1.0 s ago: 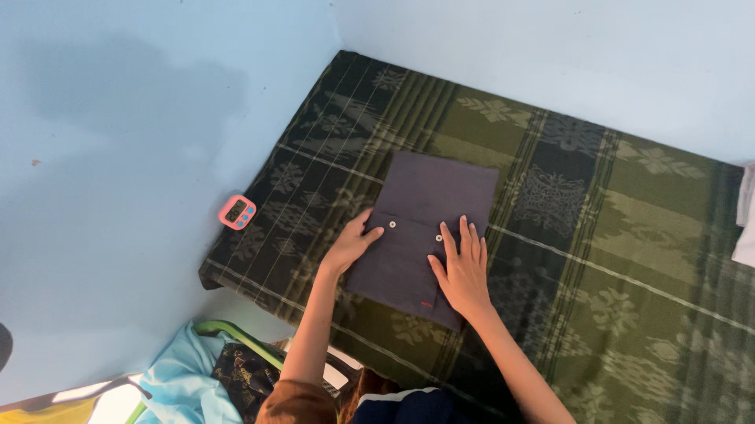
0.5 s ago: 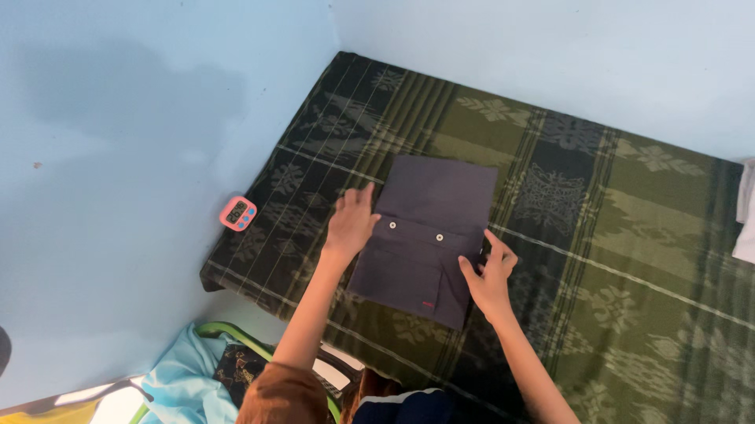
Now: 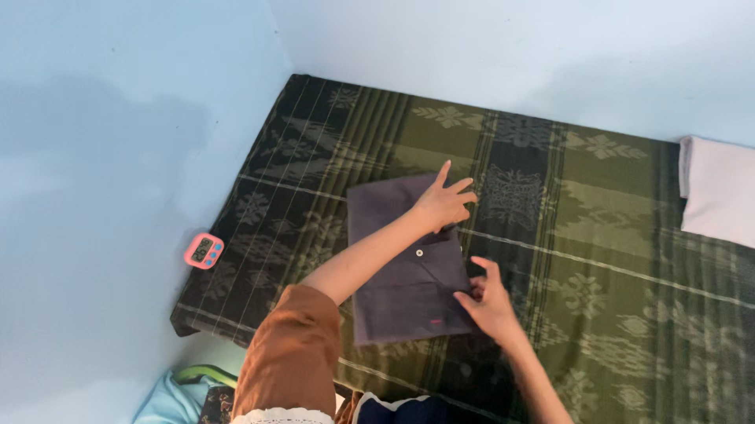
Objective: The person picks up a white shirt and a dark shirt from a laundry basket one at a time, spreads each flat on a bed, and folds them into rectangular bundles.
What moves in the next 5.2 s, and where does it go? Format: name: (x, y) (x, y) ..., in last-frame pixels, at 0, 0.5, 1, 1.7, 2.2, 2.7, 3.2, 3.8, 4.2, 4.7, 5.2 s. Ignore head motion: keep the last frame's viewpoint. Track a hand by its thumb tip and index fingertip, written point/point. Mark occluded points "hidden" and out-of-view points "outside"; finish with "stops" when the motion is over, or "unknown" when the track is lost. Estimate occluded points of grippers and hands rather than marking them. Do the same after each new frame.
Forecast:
folded dark button-up shirt: (407, 259) (454, 240) (454, 237) (596, 246) outside (749, 190) outside outside hidden hidden hidden
left hand: (447, 222)/(456, 218) (410, 183)/(392, 151) (403, 209)/(398, 201) (533, 216)/(525, 186) (692, 171)/(674, 141) (678, 180)/(659, 153) (662, 175)/(643, 155) (524, 231)/(519, 201) (353, 305)/(332, 277) outside outside
right hand: (459, 292)/(480, 257) (511, 233)/(545, 211) (499, 254)/(532, 242) (684, 250)/(668, 246) outside outside outside (574, 228)/(588, 200) (386, 283)/(379, 253) outside outside

